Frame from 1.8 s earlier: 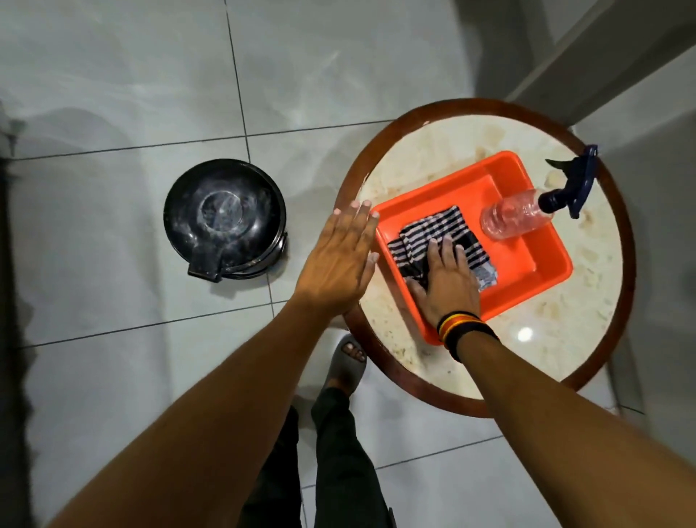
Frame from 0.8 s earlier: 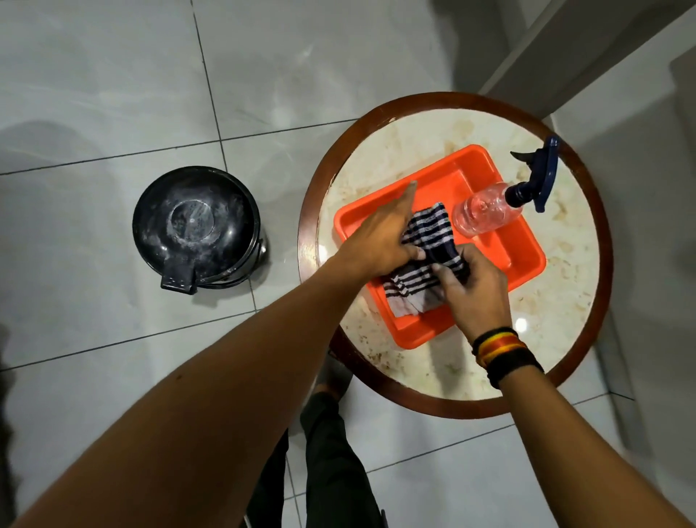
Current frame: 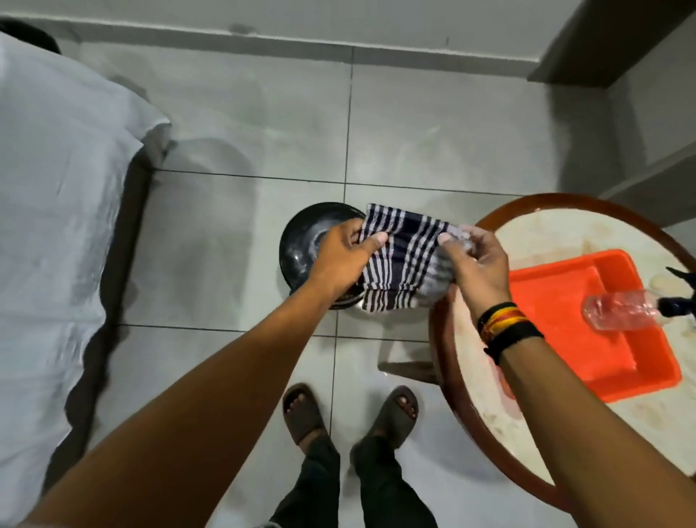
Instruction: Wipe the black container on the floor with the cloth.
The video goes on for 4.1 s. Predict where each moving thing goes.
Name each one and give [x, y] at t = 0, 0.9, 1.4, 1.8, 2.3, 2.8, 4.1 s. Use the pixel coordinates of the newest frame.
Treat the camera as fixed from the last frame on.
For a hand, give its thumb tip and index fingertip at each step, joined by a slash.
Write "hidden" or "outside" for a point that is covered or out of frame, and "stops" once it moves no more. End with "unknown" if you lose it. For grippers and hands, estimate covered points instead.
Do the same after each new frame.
black and white checked cloth: [407, 257] [341, 251] [345, 244] [334, 219] [339, 218] [355, 255] [338, 240]
left hand: [391, 231]/[376, 228] [298, 234]/[299, 229] [305, 238]/[298, 221] stops
right hand: [442, 241]/[455, 230] [349, 235]/[375, 222] [335, 252]/[364, 233] [321, 215]/[338, 201] [332, 217]/[349, 207] [351, 248]/[376, 242] [323, 255]/[322, 236]

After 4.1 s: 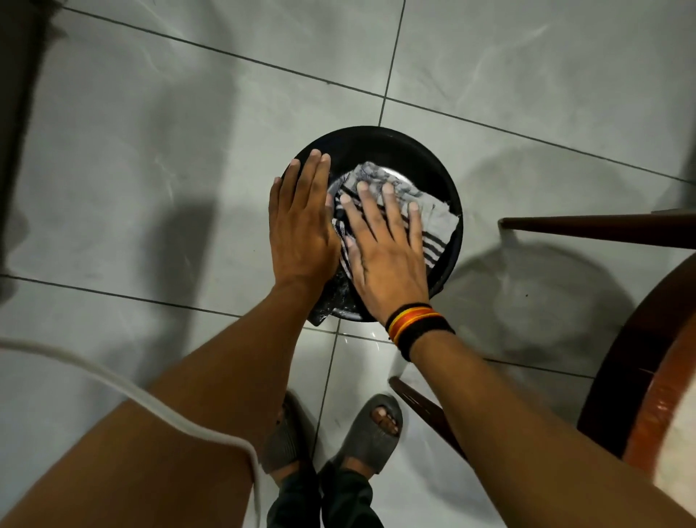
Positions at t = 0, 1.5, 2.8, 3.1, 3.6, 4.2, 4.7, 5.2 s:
black and white checked cloth: [394, 216] [411, 270] [457, 235] [455, 210] [416, 218] [406, 262] [393, 188] [373, 261]
round black lidded container: [368, 222] [374, 219] [371, 219] [370, 219] [370, 219] [368, 216] [328, 226] [330, 227]
left hand: [322, 198]/[318, 156] [326, 194]/[319, 156] [324, 194]/[319, 155] [327, 193]/[319, 153] [326, 194]/[317, 154] [317, 199]/[303, 163] [299, 281]/[259, 272] [313, 201]/[341, 166]
right hand: [353, 236]/[356, 197] [396, 272]/[430, 244] [455, 271]/[461, 219] [452, 242]/[461, 196] [379, 224]/[419, 183] [374, 263]/[407, 235] [400, 198]/[375, 194] [335, 272]/[363, 223]

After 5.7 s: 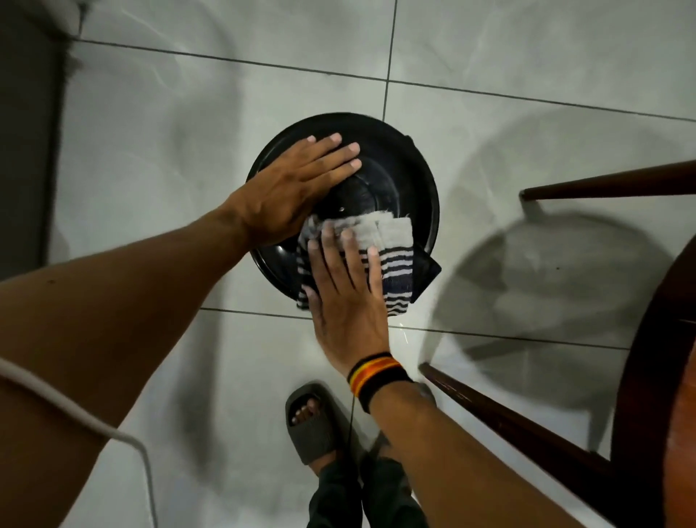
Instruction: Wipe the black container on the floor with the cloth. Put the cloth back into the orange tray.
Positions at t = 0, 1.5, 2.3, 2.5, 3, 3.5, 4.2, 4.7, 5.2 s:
black and white checked cloth: [357, 259] [336, 286] [402, 171] [397, 170] [350, 191] [323, 235] [371, 349] [422, 328] [406, 290]
round black lidded container: [344, 209] [343, 208] [348, 206] [348, 208] [340, 212] [336, 239] [332, 249] [352, 249] [345, 257]
left hand: [335, 197]/[358, 158] [330, 190]/[360, 159] [328, 185]/[353, 147] [316, 175]/[325, 125] [319, 146]/[343, 117] [362, 165]/[376, 159] [366, 201]/[358, 168] [365, 179]/[359, 159] [442, 195]/[444, 225]
right hand: [312, 285]/[320, 237] [317, 338]/[308, 287] [378, 164]/[394, 127] [365, 166]/[381, 125] [297, 209]/[293, 183] [265, 250]/[261, 228] [388, 385]/[348, 350] [429, 324]/[437, 291] [415, 309]/[419, 232]

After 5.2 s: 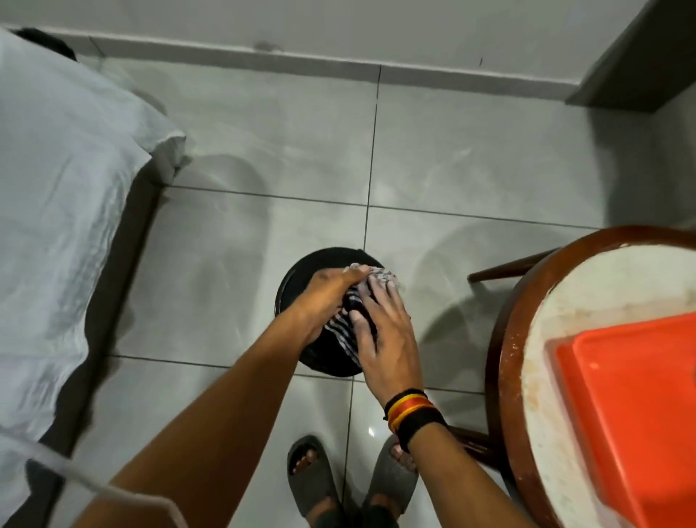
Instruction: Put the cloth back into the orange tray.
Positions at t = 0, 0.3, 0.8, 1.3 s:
black and white checked cloth: [357, 307] [375, 288] [648, 403] [693, 413]
left hand: [369, 266]/[376, 281] [372, 232]/[388, 253] [626, 341]/[593, 346] [693, 437]/[650, 377]
right hand: [357, 310]/[361, 281] [408, 258]/[392, 262] [678, 392]/outside outside

